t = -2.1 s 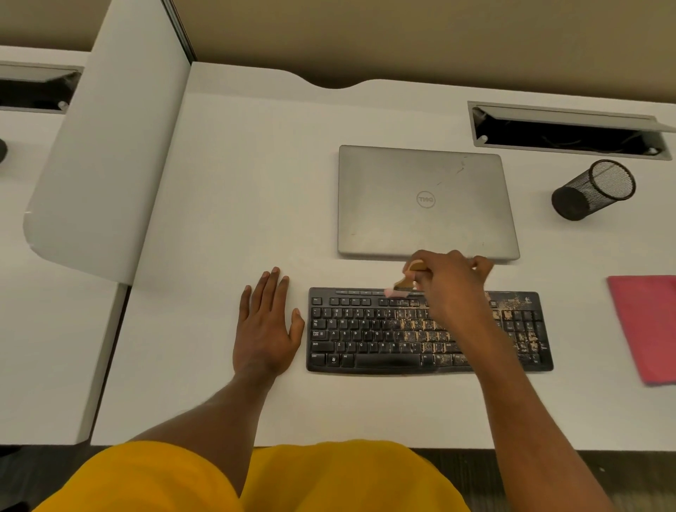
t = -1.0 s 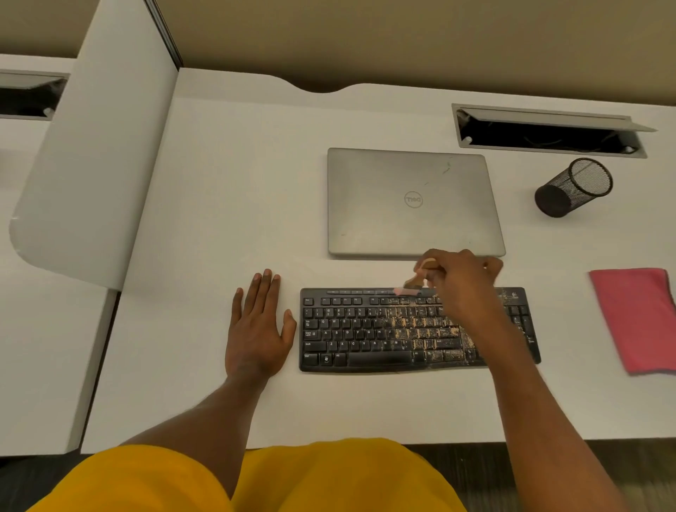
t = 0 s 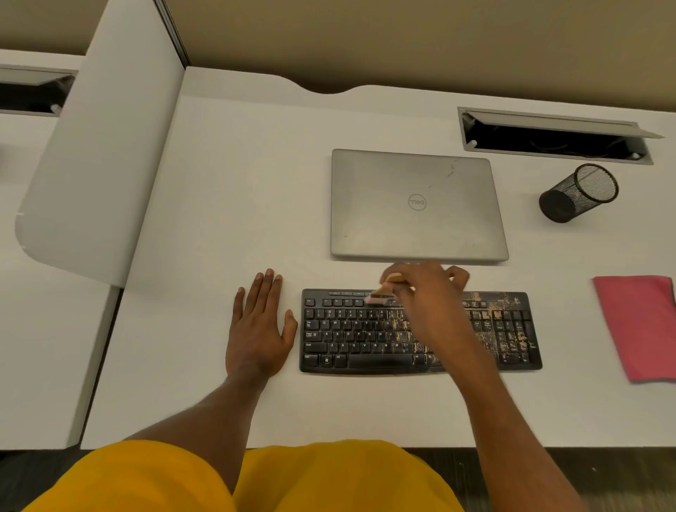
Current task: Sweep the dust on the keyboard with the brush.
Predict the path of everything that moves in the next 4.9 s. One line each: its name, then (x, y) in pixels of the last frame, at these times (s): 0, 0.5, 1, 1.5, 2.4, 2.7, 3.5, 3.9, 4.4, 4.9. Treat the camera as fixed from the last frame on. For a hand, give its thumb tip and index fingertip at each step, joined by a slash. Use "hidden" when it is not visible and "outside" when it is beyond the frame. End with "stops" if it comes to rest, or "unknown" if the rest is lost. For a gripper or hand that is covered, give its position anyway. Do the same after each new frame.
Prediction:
small wooden brush with pink bristles: (384, 289) (399, 292) (413, 290) (407, 290) (416, 304) (414, 296) (393, 306) (396, 305) (400, 306) (401, 316)
right hand: (389, 278)/(383, 281) (401, 284)/(391, 288) (425, 281)/(415, 286) (414, 287)/(406, 294) (423, 292)/(416, 302) (421, 290)/(414, 301) (397, 293)/(390, 303) (403, 299)/(395, 310) (408, 308)/(398, 304) (407, 308)/(399, 319)

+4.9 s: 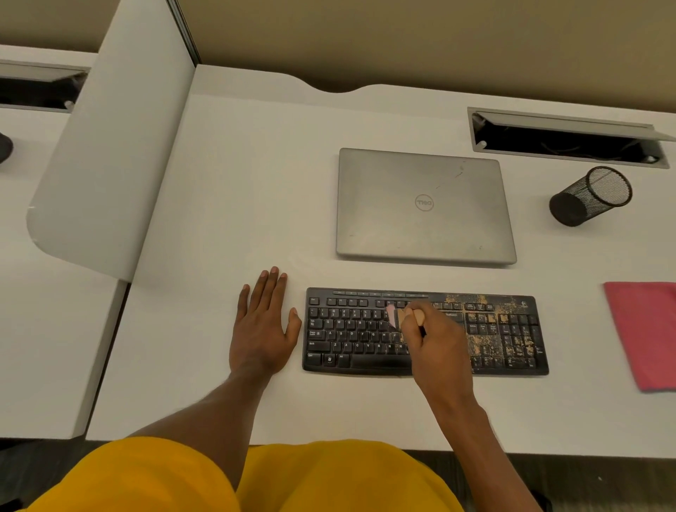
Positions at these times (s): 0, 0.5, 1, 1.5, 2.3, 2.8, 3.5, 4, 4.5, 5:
small wooden brush with pink bristles: (405, 317) (429, 307) (423, 306) (427, 307) (417, 316) (392, 322) (383, 314) (409, 311) (410, 317) (425, 322)
right hand: (411, 309)/(403, 320) (440, 307)/(429, 304) (432, 308)/(421, 306) (434, 310)/(424, 305) (427, 315)/(417, 314) (395, 325)/(384, 318) (388, 311)/(378, 310) (409, 309)/(398, 309) (420, 315)/(409, 311) (428, 317)/(419, 320)

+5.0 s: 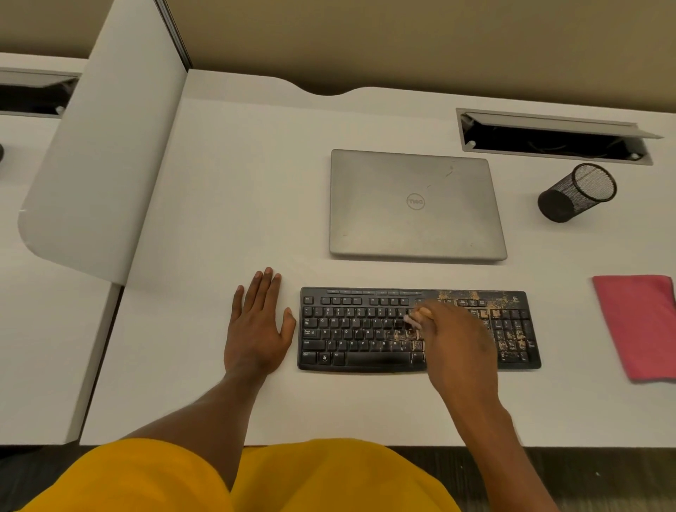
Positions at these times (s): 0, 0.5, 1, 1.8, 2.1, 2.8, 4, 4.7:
small wooden brush with pink bristles: (417, 317) (400, 321) (402, 323) (399, 329) (413, 316) (407, 322) (425, 316) (424, 338)
right hand: (420, 312)/(412, 315) (408, 313)/(399, 320) (410, 312)/(401, 322) (406, 325)/(398, 332) (421, 318)/(412, 310) (416, 321)/(406, 320) (433, 320)/(424, 312) (433, 329)/(422, 329)

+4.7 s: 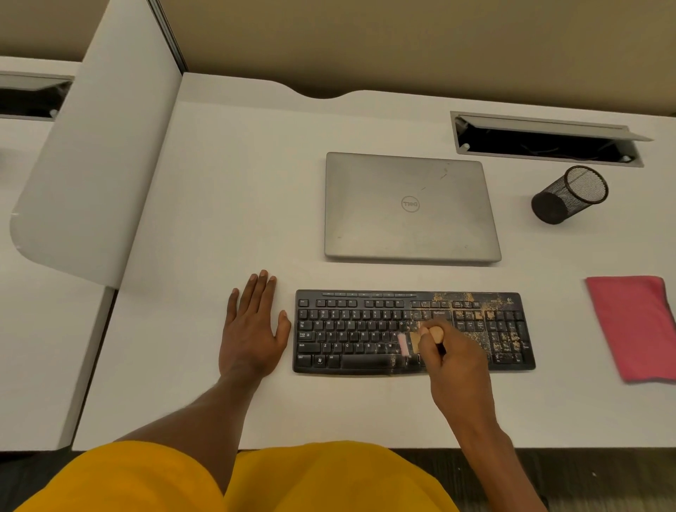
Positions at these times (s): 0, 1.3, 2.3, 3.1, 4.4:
small wooden brush with pink bristles: (418, 340) (390, 328) (378, 341) (397, 338) (398, 336)
right hand: (427, 331)/(416, 331) (396, 327)/(380, 314) (395, 343)/(380, 332) (404, 338)/(396, 332) (402, 339)/(393, 333)

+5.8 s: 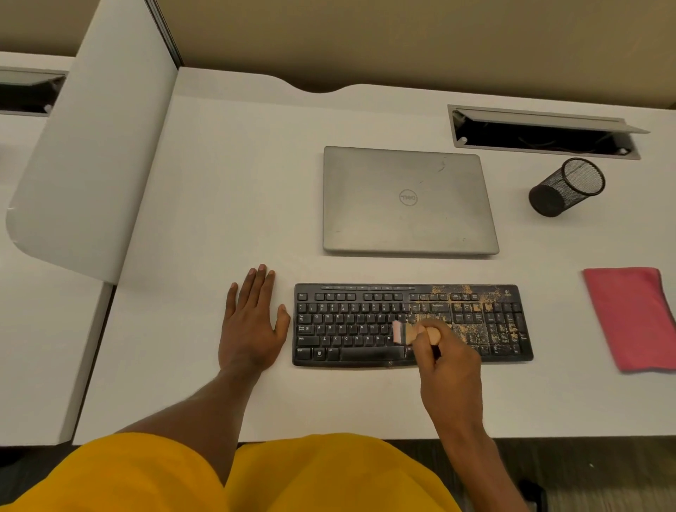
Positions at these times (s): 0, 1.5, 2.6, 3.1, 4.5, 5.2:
small wooden brush with pink bristles: (414, 334) (349, 357) (355, 337) (352, 335) (403, 376) (421, 360)
right hand: (422, 332)/(413, 332) (360, 363)/(345, 352) (362, 331)/(350, 329) (356, 330)/(345, 328) (417, 386)/(411, 369) (427, 362)/(421, 353)

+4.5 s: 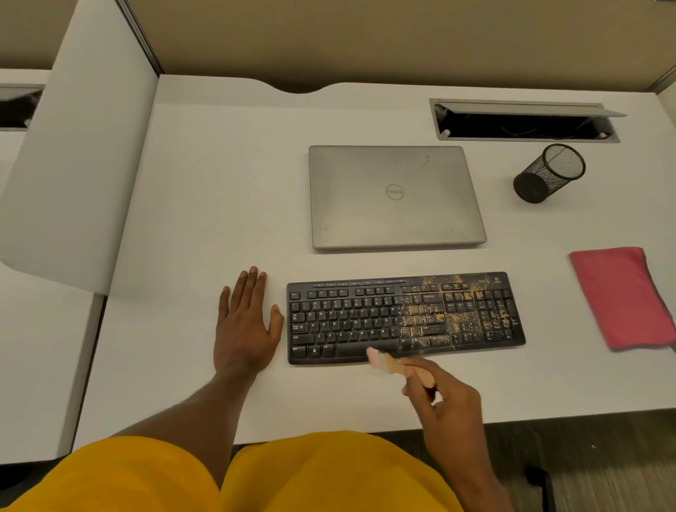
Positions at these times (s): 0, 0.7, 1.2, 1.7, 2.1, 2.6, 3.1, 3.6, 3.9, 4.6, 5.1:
small wooden brush with pink bristles: (397, 366) (415, 350) (414, 352) (434, 301) (408, 268) (399, 270) (398, 275) (416, 277) (431, 281) (427, 270) (425, 281)
right hand: (411, 375)/(404, 360) (420, 351)/(414, 343) (418, 347)/(410, 345) (443, 295)/(435, 297) (416, 250)/(412, 268) (409, 258)/(403, 269) (409, 268)/(399, 268) (422, 271)/(413, 274) (441, 271)/(432, 278) (438, 264)/(428, 272) (437, 271)/(430, 282)

